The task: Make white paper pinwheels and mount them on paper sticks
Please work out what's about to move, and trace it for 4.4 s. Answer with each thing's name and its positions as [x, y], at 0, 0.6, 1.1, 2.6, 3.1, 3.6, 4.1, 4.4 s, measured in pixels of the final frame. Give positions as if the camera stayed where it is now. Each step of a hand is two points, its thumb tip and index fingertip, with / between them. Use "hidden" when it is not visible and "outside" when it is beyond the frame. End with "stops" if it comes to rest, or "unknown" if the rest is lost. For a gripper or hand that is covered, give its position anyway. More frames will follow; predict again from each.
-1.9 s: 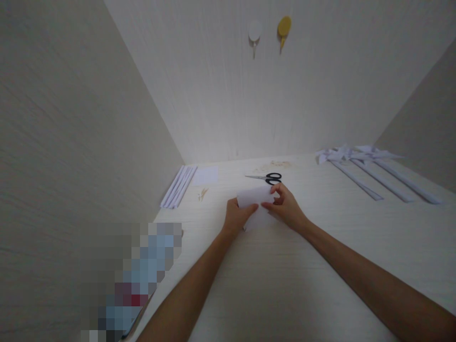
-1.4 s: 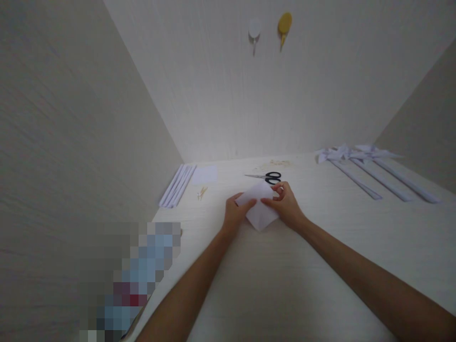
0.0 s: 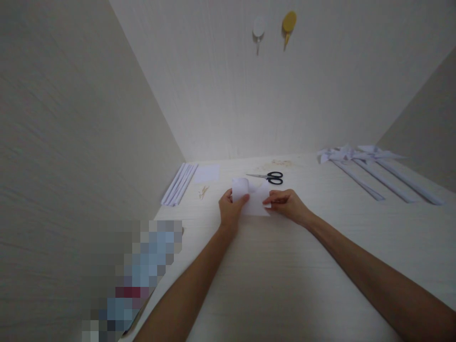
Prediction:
white pinwheel paper: [253, 198] [256, 198] [258, 200] [259, 203] [262, 212] [255, 200] [250, 195] [251, 198]
left hand: [249, 195]/[243, 190] [256, 198]/[250, 189] [258, 200]/[252, 191] [259, 203]/[250, 190] [261, 209]/[255, 194] [250, 197]/[242, 187] [243, 192]/[235, 186] [246, 194]/[238, 187]
right hand: [266, 208]/[262, 204] [261, 202]/[261, 203] [261, 199]/[263, 202] [262, 201]/[268, 182] [263, 208]/[263, 186] [274, 183]/[269, 176] [264, 204]/[260, 203] [261, 205]/[259, 205]

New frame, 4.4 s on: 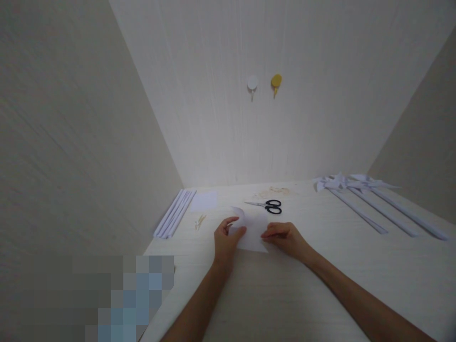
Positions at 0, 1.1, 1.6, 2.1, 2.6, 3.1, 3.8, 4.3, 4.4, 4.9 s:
white pinwheel paper: [252, 231] [255, 235] [255, 239] [256, 242] [257, 237] [259, 238] [259, 243] [248, 227] stops
left hand: [246, 227]/[238, 218] [254, 235]/[248, 224] [255, 238]/[251, 227] [255, 238]/[248, 221] [258, 237]/[243, 216] [258, 239]/[237, 214] [259, 241]/[238, 215] [242, 224]/[226, 213] [241, 223]/[225, 213] [245, 226]/[229, 214]
right hand: [263, 239]/[261, 240] [258, 232]/[260, 237] [259, 235]/[260, 238] [259, 237]/[260, 240] [259, 237]/[271, 216] [260, 238]/[265, 214] [263, 238]/[265, 213] [265, 235]/[264, 230] [261, 241]/[259, 231] [258, 244]/[253, 243]

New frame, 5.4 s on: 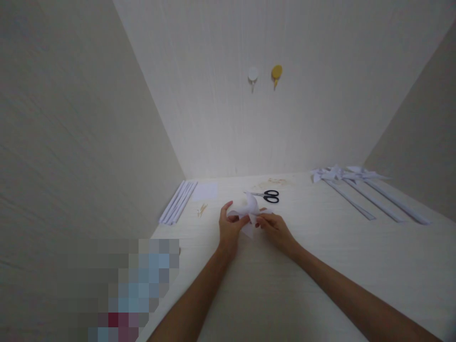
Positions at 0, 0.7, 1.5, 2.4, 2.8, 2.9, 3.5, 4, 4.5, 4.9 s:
white pinwheel paper: [250, 215] [253, 214] [253, 214] [253, 213] [255, 215] [257, 215] [253, 215] [227, 231] [229, 250] [237, 281]
left hand: [249, 216]/[232, 203] [252, 216]/[235, 203] [252, 216]/[236, 203] [251, 216]/[228, 201] [253, 219]/[231, 199] [254, 220]/[233, 200] [249, 217]/[232, 202] [225, 232]/[231, 209] [220, 236]/[241, 210] [229, 278]/[255, 244]
right hand: [256, 218]/[254, 229] [255, 217]/[257, 223] [255, 217]/[259, 225] [257, 216]/[264, 215] [261, 216]/[270, 198] [261, 217]/[269, 198] [271, 212]/[275, 207] [222, 203]/[222, 204] [200, 215]/[200, 214] [202, 214]/[201, 214]

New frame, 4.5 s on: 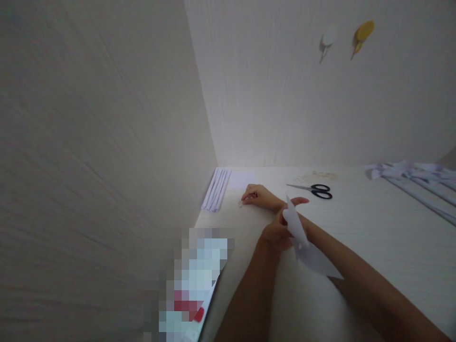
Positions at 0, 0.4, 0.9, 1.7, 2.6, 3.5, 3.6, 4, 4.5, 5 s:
white pinwheel paper: [303, 243] [324, 280] [329, 285] [330, 279] [308, 208] [314, 208] stops
wooden toothpick: hidden hidden hidden [251, 189] [330, 212] stops
left hand: [296, 227]/[306, 200] [318, 276]/[335, 240] [328, 287]/[340, 253] [331, 273]/[339, 243] [309, 209]/[288, 200] [316, 211]/[295, 201] stops
right hand: [244, 201]/[244, 200] [244, 201]/[243, 201] [245, 196]/[245, 197] [250, 185]/[250, 185] [337, 216]/[335, 213] [336, 214]/[338, 219] [336, 214]/[338, 219] [336, 215]/[338, 221] [334, 216]/[337, 223] [334, 212]/[338, 220]

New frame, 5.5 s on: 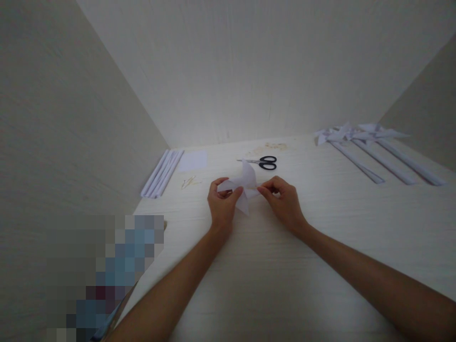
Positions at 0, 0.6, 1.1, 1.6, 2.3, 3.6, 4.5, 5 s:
right hand: [260, 188]/[262, 193] [258, 191]/[259, 195] [258, 191]/[260, 196] [255, 192]/[259, 197] [259, 189]/[263, 194] [256, 195]/[258, 199] [258, 198]/[259, 204] [259, 200]/[263, 207]

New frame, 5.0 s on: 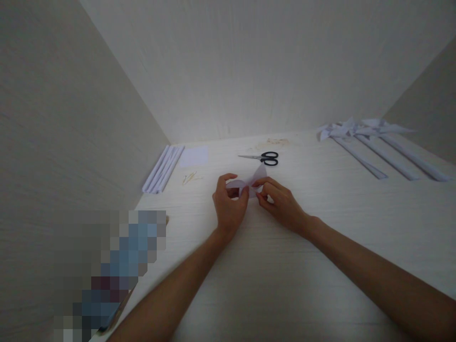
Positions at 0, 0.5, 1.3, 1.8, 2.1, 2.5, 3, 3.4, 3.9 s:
right hand: [260, 195]/[264, 202] [260, 195]/[267, 201] [261, 195]/[269, 201] [261, 194]/[269, 201] [261, 195]/[270, 201] [262, 194]/[268, 199] [264, 188]/[265, 193] [263, 189]/[260, 193] [263, 191]/[257, 195]

